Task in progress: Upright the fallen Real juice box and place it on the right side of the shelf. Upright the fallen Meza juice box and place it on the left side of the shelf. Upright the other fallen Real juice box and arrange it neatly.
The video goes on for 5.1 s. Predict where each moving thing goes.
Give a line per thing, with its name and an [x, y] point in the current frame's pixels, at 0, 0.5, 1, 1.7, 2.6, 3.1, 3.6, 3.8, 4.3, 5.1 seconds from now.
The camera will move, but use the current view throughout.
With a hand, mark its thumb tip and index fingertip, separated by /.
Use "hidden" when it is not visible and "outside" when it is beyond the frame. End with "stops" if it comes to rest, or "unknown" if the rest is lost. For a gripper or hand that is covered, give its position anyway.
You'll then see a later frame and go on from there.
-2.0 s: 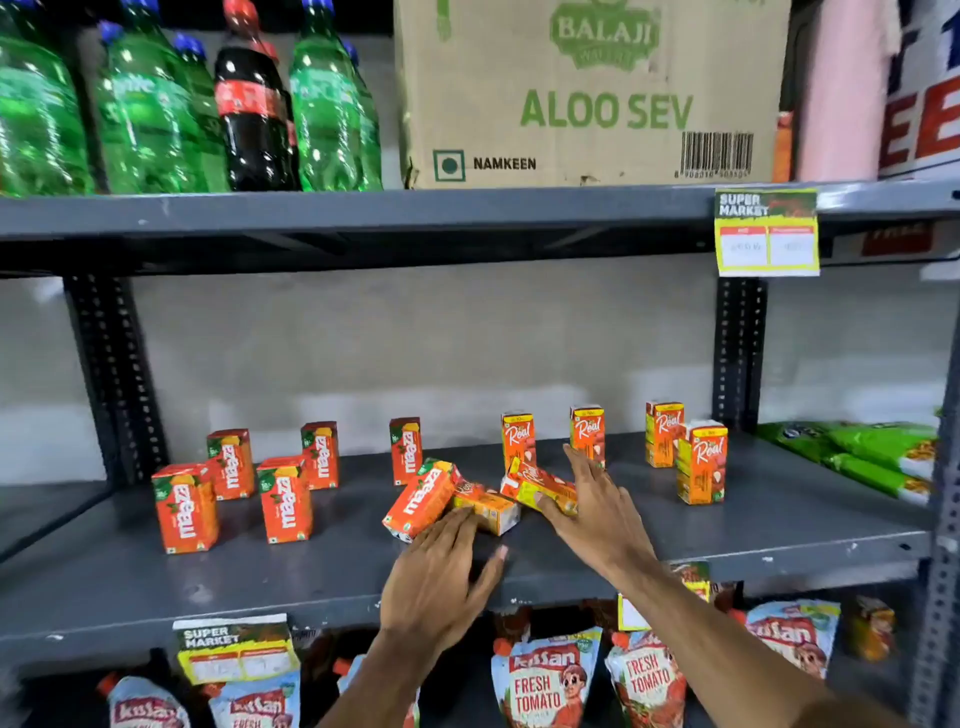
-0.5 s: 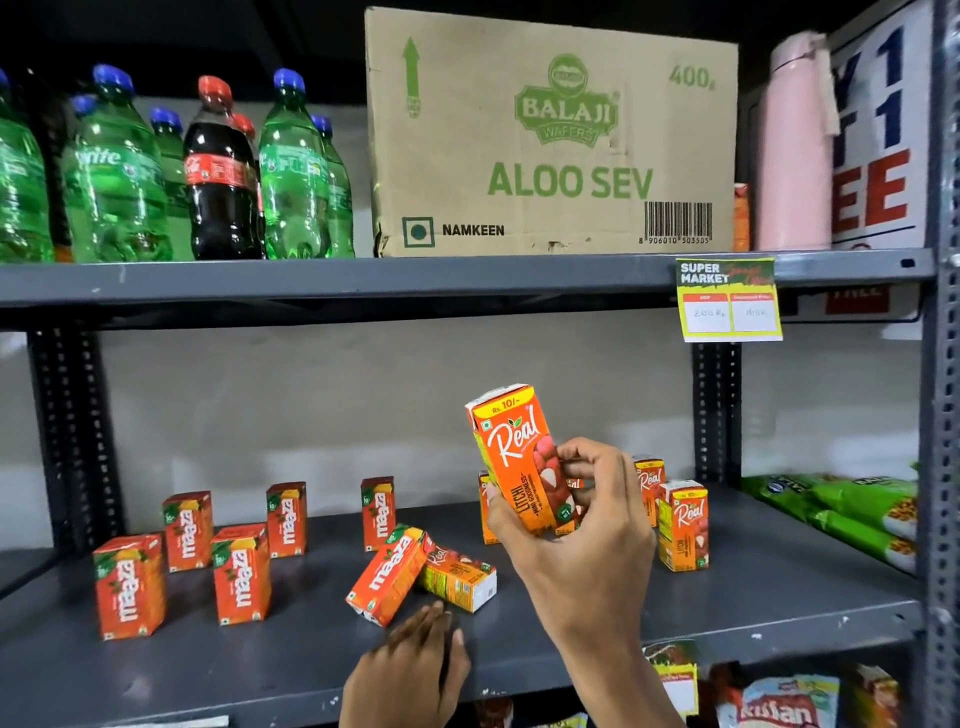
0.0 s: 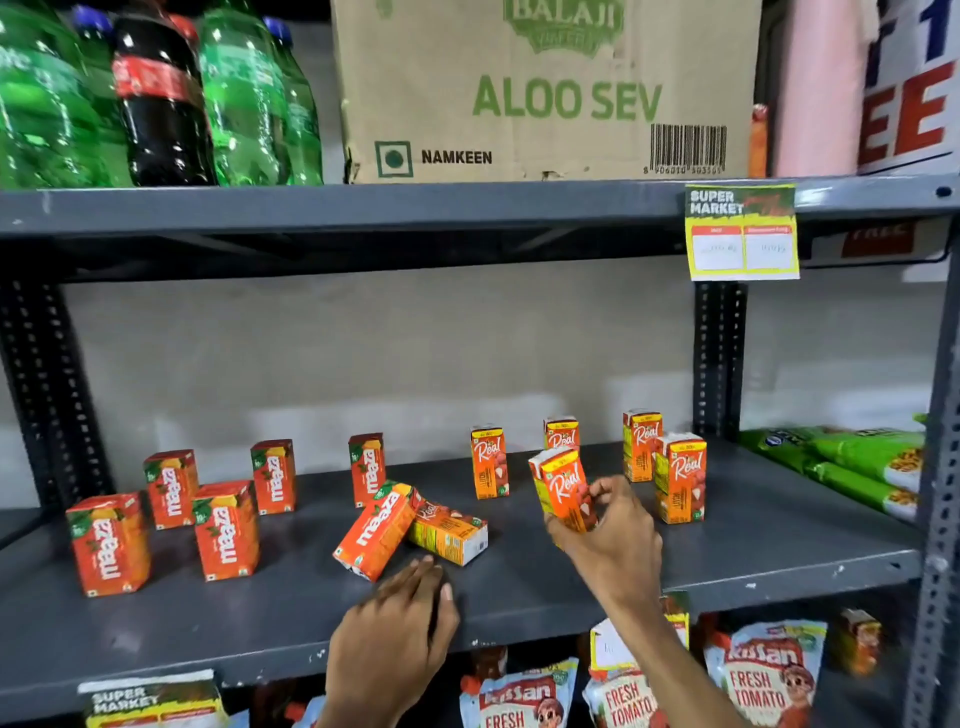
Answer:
orange Real juice box: [562, 489] [582, 486] stops
red-orange Maaza juice box: [377, 530] [377, 530] [377, 530] [366, 530] [261, 457] [342, 524] stops
orange Real juice box: [447, 533] [447, 533] [447, 533] [447, 533] [447, 533] [447, 533] [447, 533] [447, 533] [438, 528] [405, 423]
left hand: [446, 602]/[440, 598] [449, 600]/[442, 597] [435, 595]/[436, 586] [290, 626]/[283, 618] [289, 626]/[283, 625] [287, 625]/[284, 621] [288, 616]/[282, 617] [332, 614]/[333, 604] [417, 588]/[411, 607] [416, 593]/[413, 585]
right hand: [541, 512]/[587, 495] [550, 506]/[606, 488] [499, 509]/[554, 465] [367, 536]/[362, 558] [248, 487]/[293, 439] [339, 538]/[353, 516] [345, 547]/[376, 497] [403, 525]/[441, 468] [429, 550]/[453, 538] [359, 461]/[446, 448]

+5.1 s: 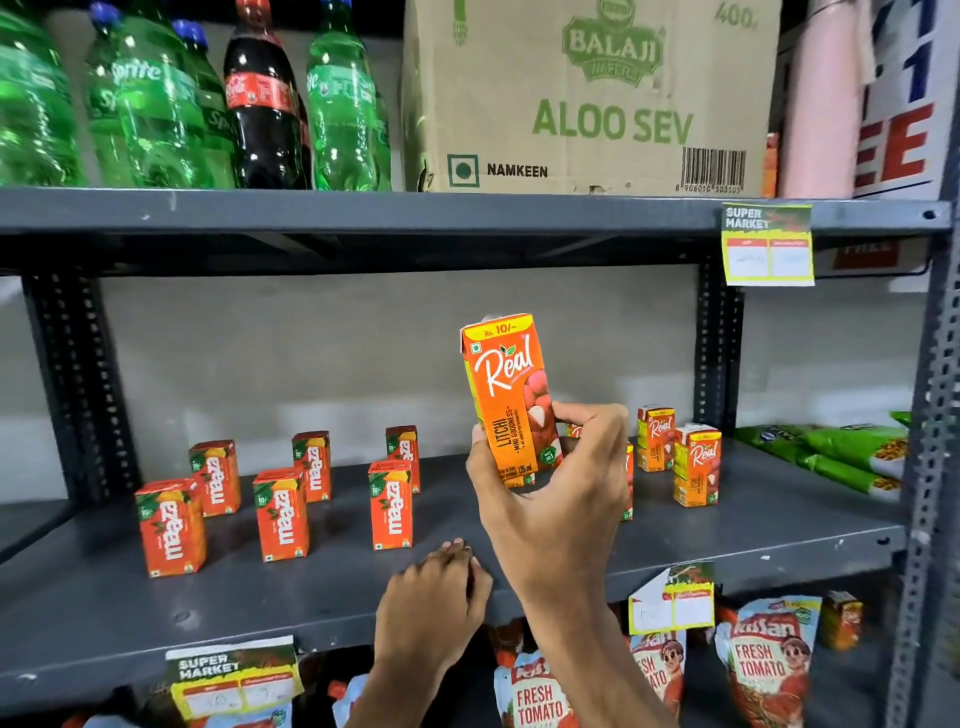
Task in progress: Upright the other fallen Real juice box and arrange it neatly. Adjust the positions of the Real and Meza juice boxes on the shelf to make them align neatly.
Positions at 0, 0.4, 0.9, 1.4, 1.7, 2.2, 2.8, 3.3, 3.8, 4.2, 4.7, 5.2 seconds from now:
orange Real juice box: [511, 399] [536, 437] [528, 475] [532, 480] stops
left hand: [475, 565]/[466, 560] [482, 559]/[474, 543] [472, 586]/[466, 566] [473, 576]/[466, 570] [480, 561]/[470, 555] [516, 534]/[474, 495] [560, 506]/[511, 491] [568, 510]/[507, 484] [576, 511]/[505, 498] [718, 521]/[692, 495] [711, 529]/[686, 522] [676, 500]/[656, 483]
right hand: [476, 430]/[551, 419] [496, 460]/[560, 446] [496, 497]/[546, 475] [503, 506]/[554, 469] [502, 509]/[553, 470] [547, 498]/[592, 483] [585, 506]/[628, 474] [590, 501]/[630, 473] [589, 503]/[631, 469] [681, 464]/[744, 427] [678, 488]/[712, 460] [673, 467]/[720, 427]

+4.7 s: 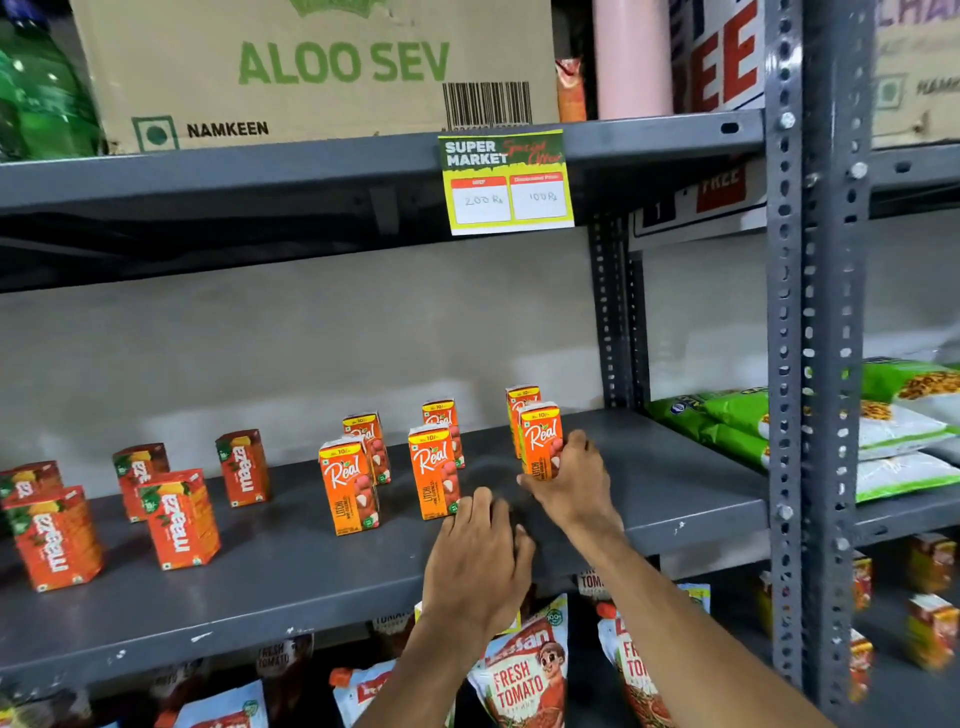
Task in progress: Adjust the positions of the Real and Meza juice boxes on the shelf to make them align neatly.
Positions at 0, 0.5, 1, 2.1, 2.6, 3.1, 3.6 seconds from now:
left hand: [519, 522]/[509, 515] [455, 493]/[449, 474] [71, 546]/[37, 524] [73, 558]/[29, 551] outside outside outside
right hand: [513, 475]/[560, 441] [451, 454]/[512, 404] [105, 534]/[178, 471] [139, 551]/[188, 507] outside outside outside

